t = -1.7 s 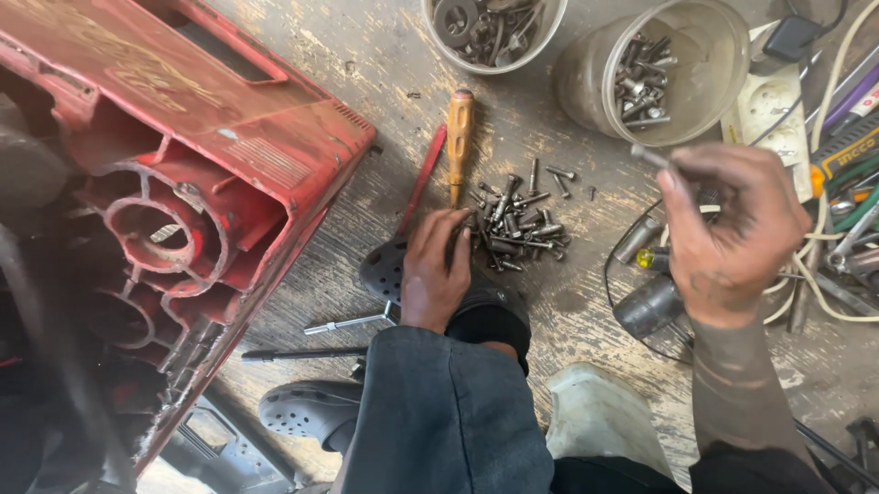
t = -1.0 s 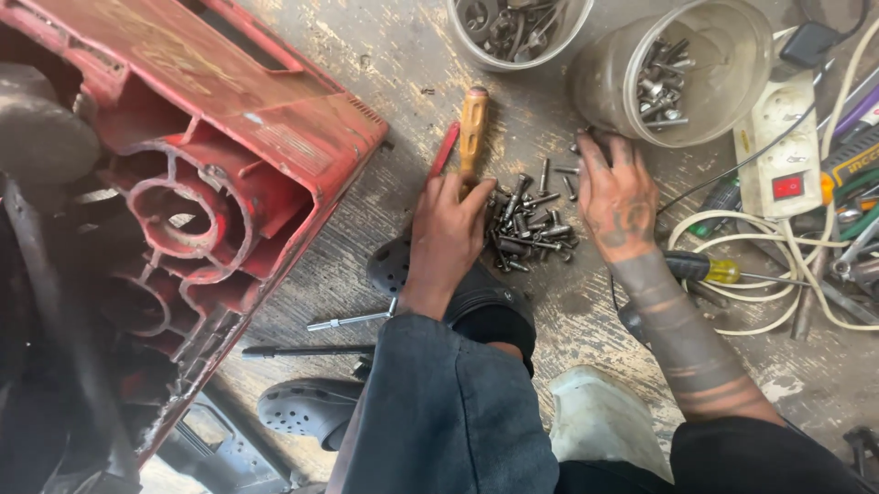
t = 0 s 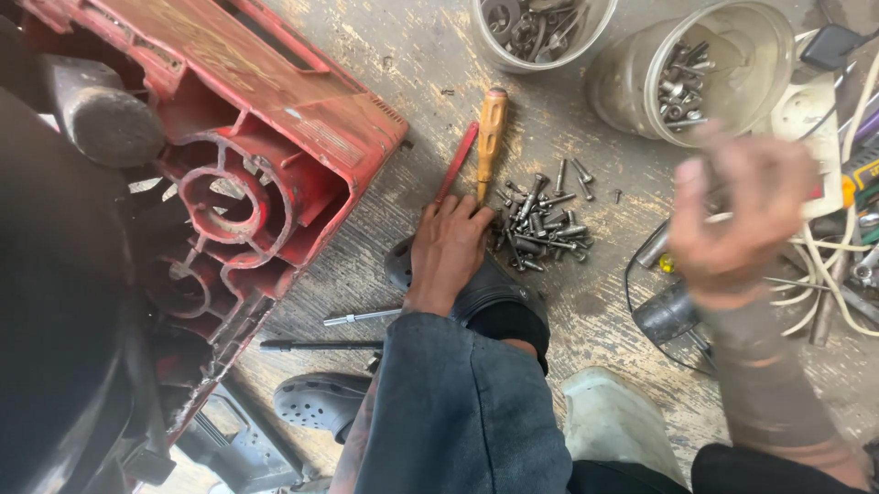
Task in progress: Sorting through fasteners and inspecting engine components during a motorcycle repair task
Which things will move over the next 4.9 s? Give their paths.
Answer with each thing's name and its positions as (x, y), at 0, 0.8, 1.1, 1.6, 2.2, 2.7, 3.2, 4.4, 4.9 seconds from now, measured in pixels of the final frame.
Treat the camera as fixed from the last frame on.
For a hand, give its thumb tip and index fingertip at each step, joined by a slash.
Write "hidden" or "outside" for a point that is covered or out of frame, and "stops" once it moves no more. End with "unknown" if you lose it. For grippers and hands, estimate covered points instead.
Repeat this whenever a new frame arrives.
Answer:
left hand: (480, 229)/(487, 218) (487, 229)/(482, 222) (490, 225)/(486, 217) (497, 262)/(501, 247) (500, 236)/(506, 221) (471, 200)/(476, 181) (461, 190)/(467, 169) (466, 197)/(480, 177) (501, 229)/(507, 225)
right hand: (696, 165)/(701, 137) (514, 252)/(511, 236) (507, 245)/(511, 235) (518, 265)/(521, 250) (699, 219)/(695, 223) (536, 195)/(533, 188) (503, 211)/(508, 187) (491, 235)/(498, 224) (506, 239)/(513, 220)

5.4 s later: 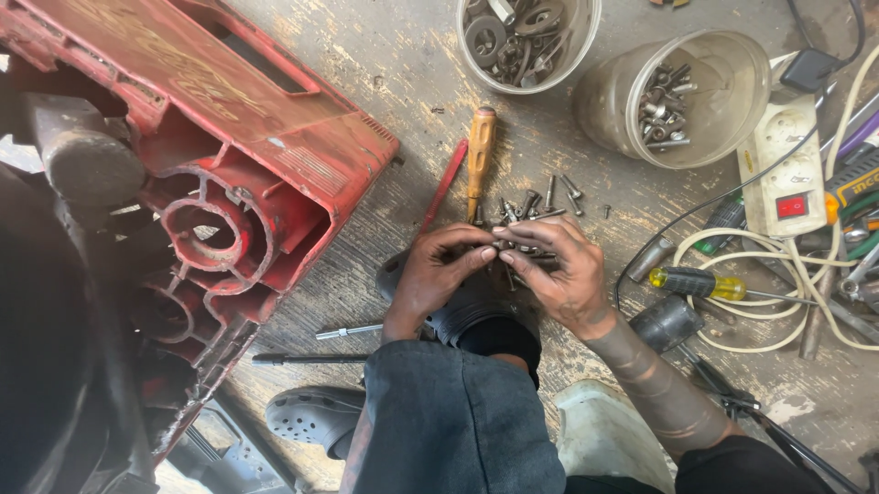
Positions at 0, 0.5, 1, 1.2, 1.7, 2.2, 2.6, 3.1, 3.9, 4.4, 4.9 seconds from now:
short silver bolt: (500, 246) (500, 245) (744, 161) (724, 133) hidden hidden hidden hidden hidden hidden hidden
steel bolt with wide head: hidden hidden hidden hidden hidden hidden hidden hidden (559, 339) outside outside
left hand: (494, 250)/(498, 241) (493, 245)/(497, 241) (486, 236)/(493, 221) (487, 238)/(495, 219) (471, 227)/(479, 216) (307, 473)/(316, 443) outside outside outside outside outside
right hand: (505, 251)/(511, 223) (501, 256)/(507, 225) (750, 175)/(766, 165) (735, 142)/(743, 135) (734, 179)/(731, 165) (509, 247)/(515, 225) (506, 251)/(520, 230) (512, 230)/(516, 214) (573, 349)/(580, 328) outside outside

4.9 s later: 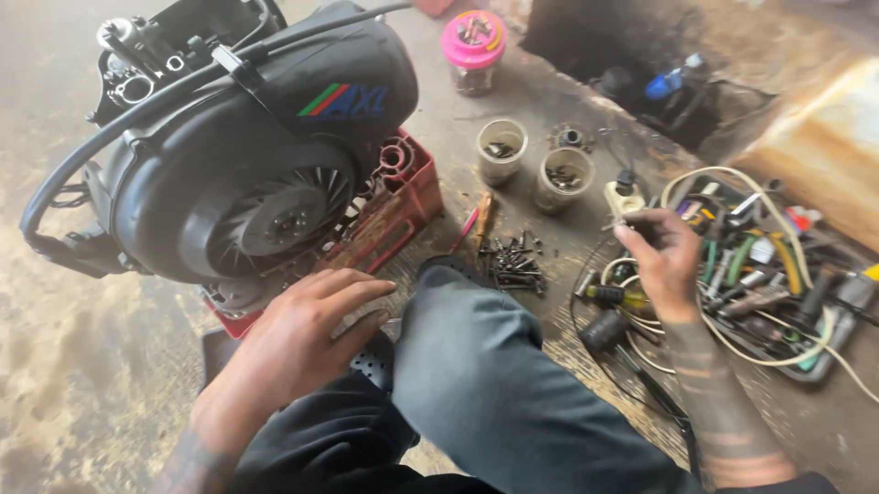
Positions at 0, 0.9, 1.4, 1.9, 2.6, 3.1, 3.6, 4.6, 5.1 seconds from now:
short bolt with nut: hidden hidden hidden hidden hidden (503, 232) (538, 225) (496, 233) (505, 237)
left hand: (386, 323)/(392, 288) (262, 370)/(271, 327) unknown
right hand: (618, 227)/(628, 219) (585, 166)/(597, 162) (549, 202)/(560, 202) (520, 320)/(515, 313) (499, 273)/(493, 264) (512, 247)/(509, 236) (543, 233)/(538, 222) (493, 231)/(494, 223) (506, 240)/(508, 228)

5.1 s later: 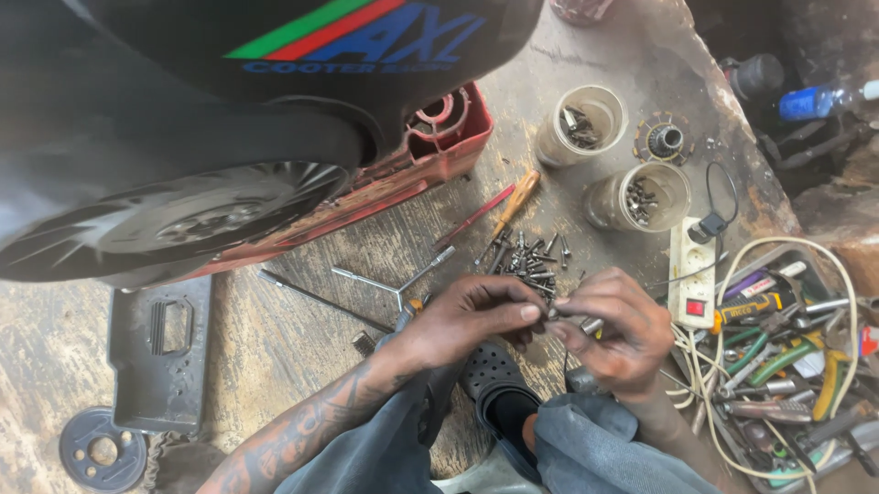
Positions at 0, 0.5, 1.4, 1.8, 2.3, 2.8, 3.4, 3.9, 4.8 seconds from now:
short bolt with nut: (551, 313) (612, 284) (671, 249) (616, 268) hidden hidden hidden hidden hidden
left hand: (535, 310)/(546, 312) (498, 294)/(506, 291) (433, 276)/(434, 271) (456, 283)/(458, 271) (468, 285)/(473, 268) (471, 285)/(476, 271) (469, 293)/(474, 279) (471, 291)/(477, 276) (479, 297)/(482, 286)
right hand: (551, 320)/(560, 304) (612, 292)/(618, 279) (665, 252)/(676, 249) (625, 268)/(624, 259) (575, 274)/(574, 268) (568, 261)/(554, 257) (570, 195)/(590, 150) (589, 290)/(580, 278) (689, 219)/(698, 215)

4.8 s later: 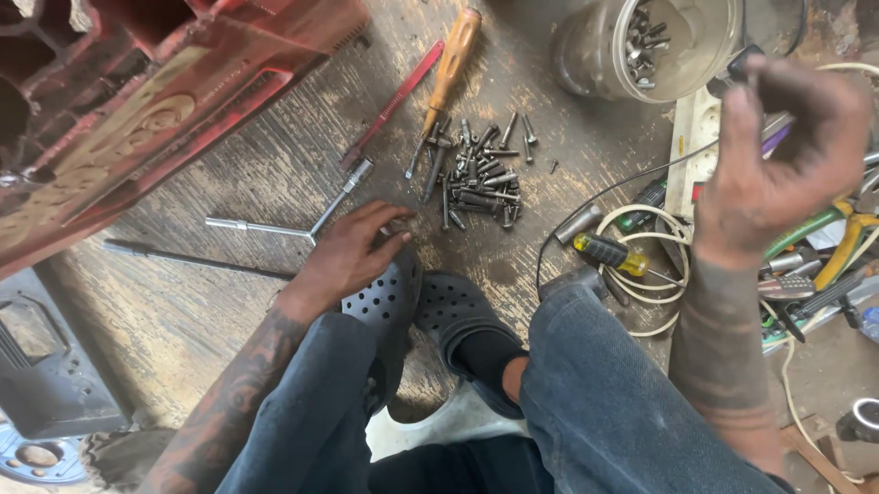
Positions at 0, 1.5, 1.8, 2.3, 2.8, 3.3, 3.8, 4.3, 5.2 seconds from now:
short dark bolt: hidden hidden hidden (509, 217) (723, 84) hidden hidden hidden hidden
long steel bolt: (500, 180) (500, 180) (500, 180) (500, 180) (500, 180) (505, 177) (510, 174) (550, 211) (603, 205)
left hand: (410, 236)/(414, 215) (408, 233)/(415, 211) (408, 233)/(415, 212) (437, 235)/(445, 212) (452, 246)/(460, 224) (419, 227)/(417, 207) (420, 224)/(418, 204) (427, 233)/(431, 214) (426, 235)/(431, 218)
right hand: (738, 83)/(756, 75) (513, 211)/(515, 201) (499, 193)/(493, 182) (517, 232)/(525, 211) (709, 96)/(723, 95) (501, 177)/(499, 158) (522, 179)/(526, 166) (571, 202)/(557, 205) (621, 211)/(634, 190)

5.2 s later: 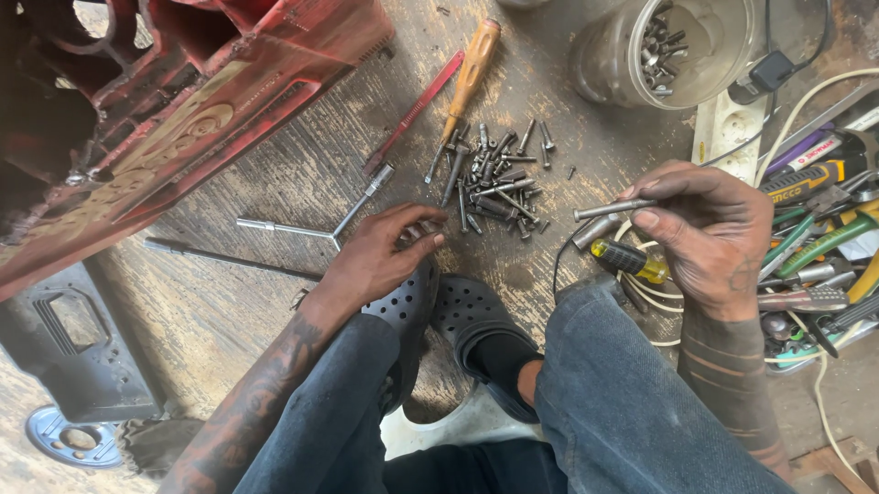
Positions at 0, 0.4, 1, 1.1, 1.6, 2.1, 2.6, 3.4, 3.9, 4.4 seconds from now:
long steel bolt: (614, 209) (625, 205) (672, 98) (662, 96) stops
left hand: (442, 237)/(447, 221) (443, 239)/(446, 223) (437, 236)/(440, 221) (438, 236)/(440, 220) (432, 239)/(433, 217) (439, 237)/(444, 212) (476, 253)/(490, 234) (480, 263)/(491, 249) (484, 265)/(493, 249) (485, 266)/(497, 254)
right hand: (633, 214)/(647, 194) (646, 212)/(668, 189) (689, 105)/(700, 105) (691, 102)/(698, 105) (468, 198)/(473, 183) (482, 207)/(483, 196) (511, 250)/(514, 231) (517, 267)/(513, 242) (514, 270)/(513, 251) (509, 264)/(509, 250)

